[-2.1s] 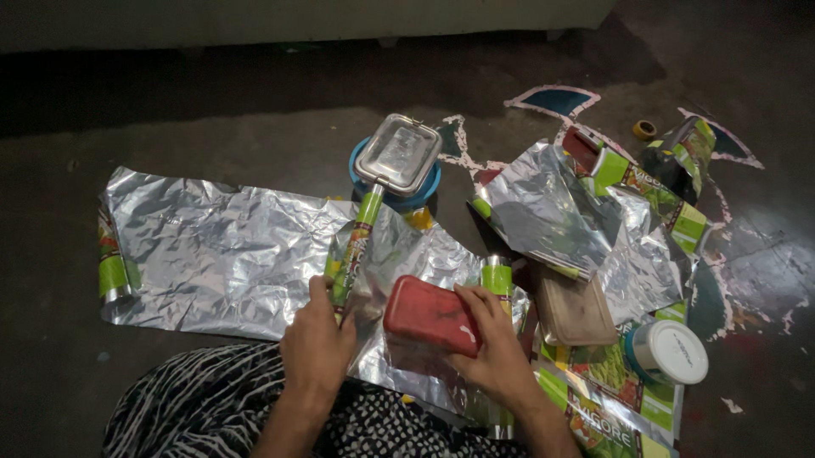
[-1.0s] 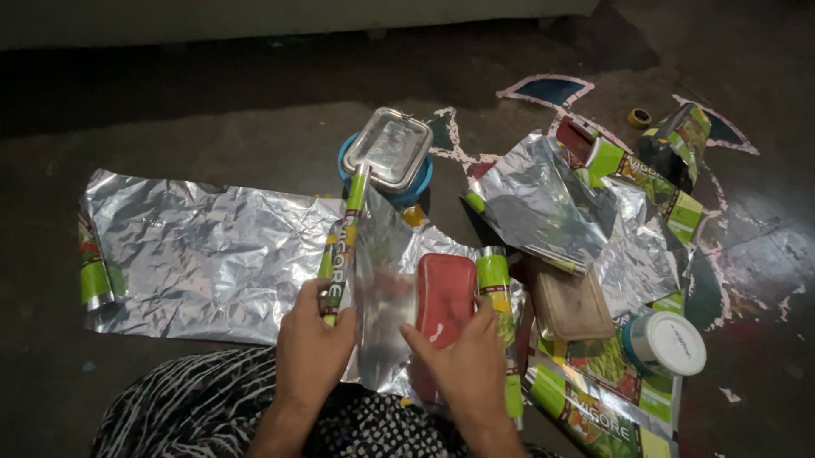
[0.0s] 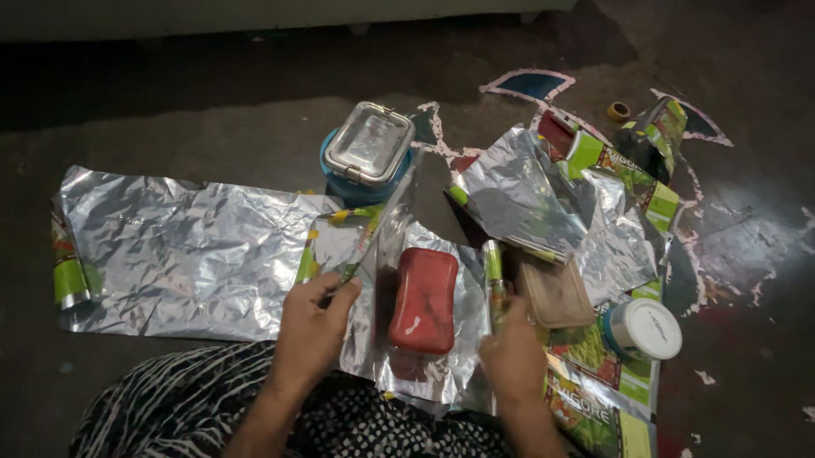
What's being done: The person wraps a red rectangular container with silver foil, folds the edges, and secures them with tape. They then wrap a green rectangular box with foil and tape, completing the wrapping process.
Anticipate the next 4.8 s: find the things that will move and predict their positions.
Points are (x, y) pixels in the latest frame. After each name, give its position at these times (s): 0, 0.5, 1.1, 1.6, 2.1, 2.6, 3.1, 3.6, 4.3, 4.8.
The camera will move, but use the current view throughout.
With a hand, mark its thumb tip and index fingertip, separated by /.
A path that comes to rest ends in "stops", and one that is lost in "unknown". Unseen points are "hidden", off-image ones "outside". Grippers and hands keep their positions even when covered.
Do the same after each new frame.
green printed foil wrapping sheet: (395, 318) (453, 278) (459, 298) (463, 297) (464, 297) (461, 297) (460, 293) (484, 300) (481, 285) (468, 284)
left hand: (359, 284)/(363, 297) (451, 314)/(438, 312) (460, 340)/(463, 295) (464, 342)/(460, 298) (463, 343)/(459, 299) (466, 342)/(461, 298) (451, 334)/(450, 291) (471, 345)/(486, 315) (486, 338)/(492, 296) (443, 287)/(465, 296)
right hand: (492, 339)/(511, 307) (510, 305)/(510, 287) (482, 314)/(549, 272) (494, 325)/(515, 289) (510, 325)/(537, 289) (527, 329)/(543, 300) (509, 321)/(526, 296) (564, 300)/(561, 296) (530, 278)/(520, 288) (452, 289)/(454, 281)

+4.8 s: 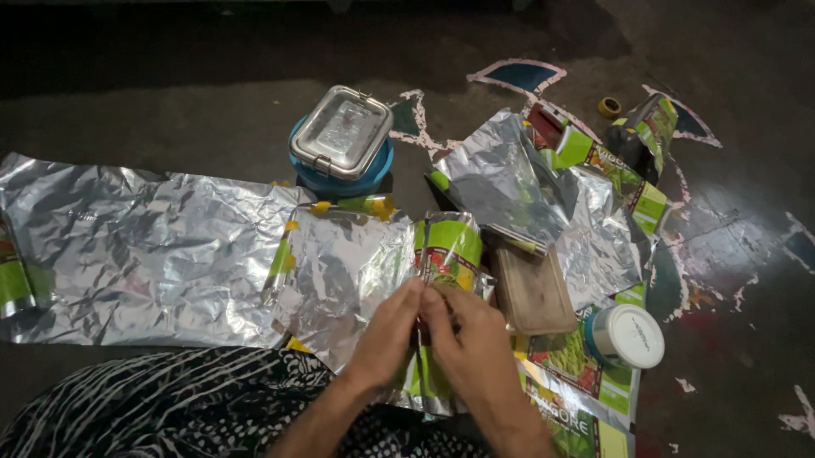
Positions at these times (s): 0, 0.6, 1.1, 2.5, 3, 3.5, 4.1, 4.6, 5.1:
green printed foil wrapping sheet: (446, 286) (450, 289) (448, 299) (437, 288) (429, 282) (427, 285) (421, 286) (420, 287) (435, 284)
left hand: (419, 288)/(441, 299) (443, 298)/(450, 297) (440, 338)/(436, 306) (424, 286)/(424, 292) (435, 295)/(423, 303) (426, 304)/(425, 306) (400, 296)/(380, 280) (378, 280)/(389, 275) (409, 298)/(408, 280)
right hand: (428, 293)/(430, 283) (426, 384)/(480, 325) (514, 331)/(539, 317) (454, 377)/(458, 334) (468, 371)/(474, 356) (465, 390)/(472, 345) (419, 340)/(438, 293) (425, 332)/(441, 295) (393, 348)/(462, 277)

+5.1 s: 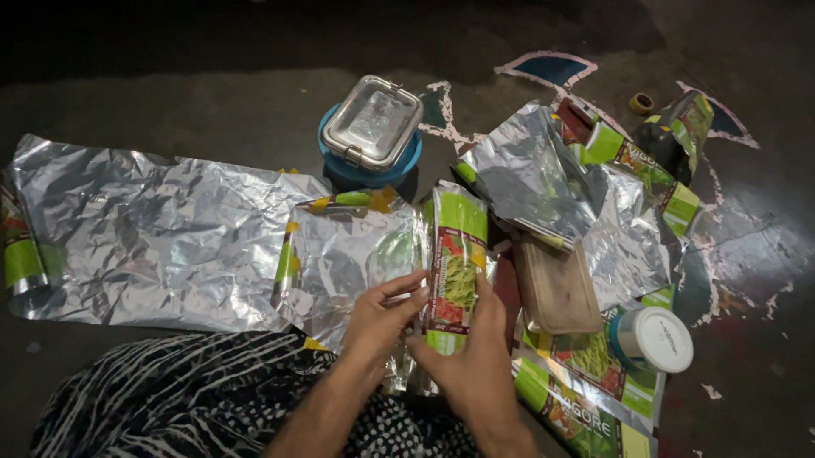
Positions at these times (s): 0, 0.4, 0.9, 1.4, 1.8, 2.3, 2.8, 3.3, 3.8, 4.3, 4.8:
green printed foil wrapping sheet: (455, 280) (449, 282) (458, 296) (471, 302) (463, 288) (464, 290) stops
left hand: (427, 293)/(426, 275) (421, 288)/(423, 273) (428, 289)/(419, 271) (448, 305)/(414, 269) (439, 308)/(419, 278) (429, 288)/(435, 290) (434, 293)/(430, 288) (441, 299)/(441, 287) (407, 299)/(405, 285) (375, 333)/(369, 328) (457, 365)/(456, 301)
right hand: (412, 342)/(483, 273) (445, 327)/(481, 280) (534, 304)/(519, 303) (555, 305)/(546, 310) (449, 314)/(461, 297) (443, 332)/(440, 310) (444, 329)/(444, 312) (446, 324)/(447, 290) (441, 323)/(445, 283) (441, 325)/(453, 286) (465, 312)/(457, 285)

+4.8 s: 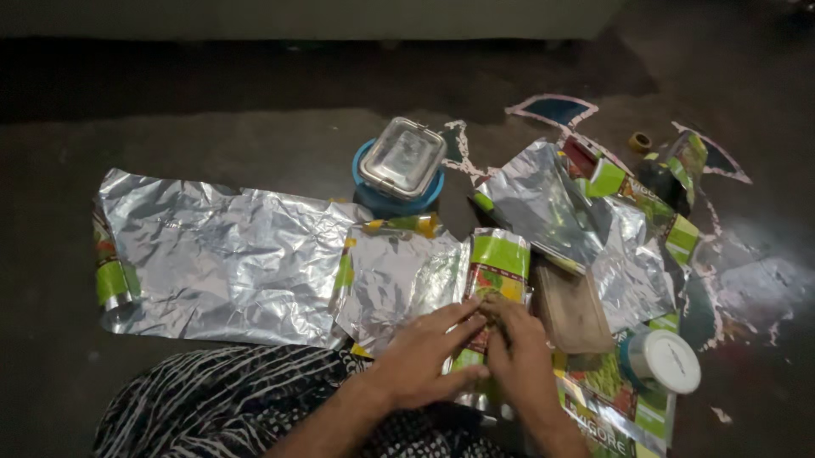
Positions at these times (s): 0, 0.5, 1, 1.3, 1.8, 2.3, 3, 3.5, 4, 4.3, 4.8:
green printed foil wrapping sheet: (494, 308) (487, 315) (485, 325) (490, 327) (491, 326) (491, 326) (491, 326) (493, 318) (491, 321) (494, 323) (502, 321)
small foil sheet with yellow tape tabs: (395, 280) (386, 275) (395, 280) (391, 288) (397, 291) (391, 291) (375, 269) stops
piece of yellow tape: (430, 223) (427, 220) (458, 260) (463, 276) (471, 282) (471, 289) (493, 278) (488, 284) hidden hidden hidden
left hand: (484, 374)/(482, 315) (465, 344)/(455, 335) (464, 316)/(464, 300) (462, 294)/(449, 297) (461, 290)/(457, 293) (457, 286)/(455, 288) (471, 311)/(399, 281) (478, 324)/(480, 309) (476, 320)/(453, 286) (472, 326)/(437, 263) (478, 331)/(443, 267)
right hand: (490, 325)/(483, 300) (423, 230)/(436, 216) (469, 264)/(478, 250) (478, 284)/(482, 277) (484, 292)/(493, 278) (488, 290)/(503, 276) (502, 287)/(509, 269) (500, 293)/(495, 284) (475, 297)/(482, 256) (481, 300)/(480, 274) (490, 300)/(489, 271)

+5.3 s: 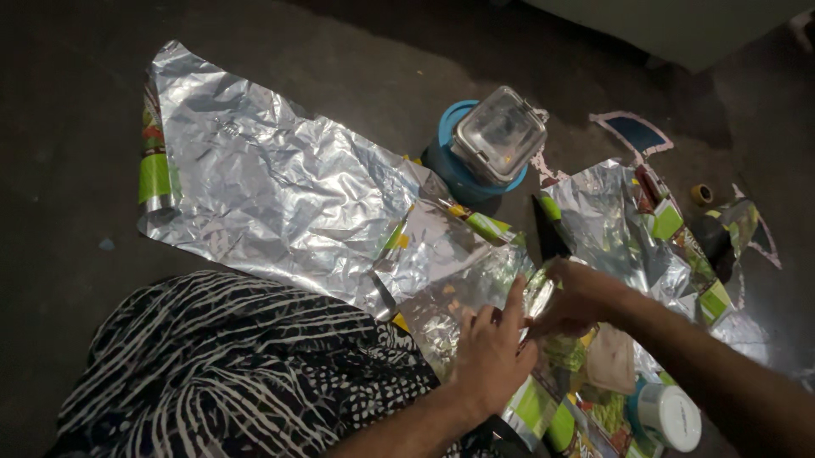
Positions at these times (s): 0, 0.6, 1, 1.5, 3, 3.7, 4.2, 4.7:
green printed foil wrapping sheet: (554, 356) (553, 359) (557, 364) (559, 345) (590, 334) (552, 330) (572, 336) (641, 368)
piece of yellow tape: hidden (530, 322) (549, 333) (536, 318) (542, 305) (523, 289) (529, 311) hidden
left hand: (535, 349)/(514, 276) (545, 346)/(512, 278) (523, 311)/(513, 287) (538, 353)/(517, 332) (557, 355)/(527, 270) (532, 319)/(511, 315) (546, 357)/(528, 290) (540, 398)/(567, 289)
right hand: (531, 330)/(552, 292) (550, 319)/(588, 276) (603, 324)/(620, 314) (549, 381)/(547, 363) (574, 377)/(539, 346) (559, 347)/(514, 337) (546, 374)/(536, 341) (563, 355)/(604, 317)

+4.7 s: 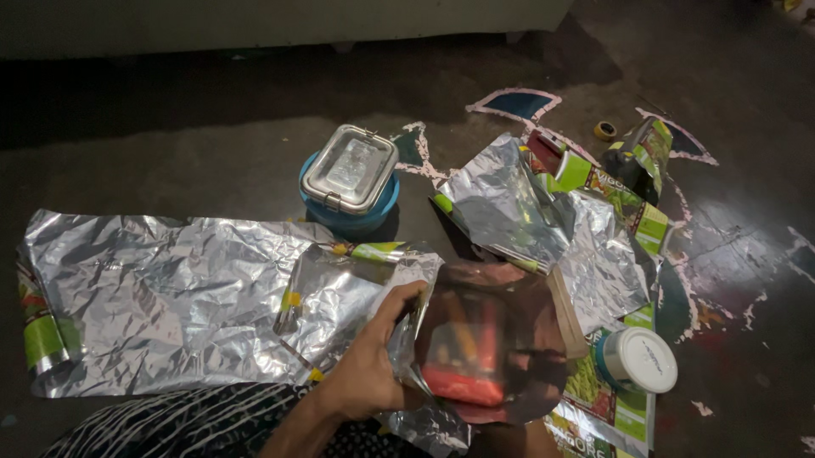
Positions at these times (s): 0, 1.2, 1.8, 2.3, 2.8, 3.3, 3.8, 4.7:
red rectangular container: (463, 350) hidden hidden hidden hidden hidden hidden (460, 299)
green printed foil wrapping sheet: (490, 337) (442, 337) (451, 322) (419, 303) (423, 297) (423, 297) (431, 303) (459, 293)
piece of yellow tape: hidden (407, 316) (420, 296) (396, 285) (402, 279) (402, 279) (407, 286) hidden
left hand: (431, 400)/(427, 286) (431, 333)/(427, 324) (441, 339)/(443, 324) (420, 330)/(385, 296) (381, 299)/(378, 299) (389, 307)/(383, 305) (416, 307)/(399, 289) (438, 357)/(400, 279)
right hand: (455, 346)/(494, 291) (479, 334)/(443, 329) (481, 346)/(449, 345) (522, 376)/(499, 371) (485, 411)/(466, 394) (430, 409)/(419, 385) (451, 257)/(453, 272) (457, 360)/(474, 310)

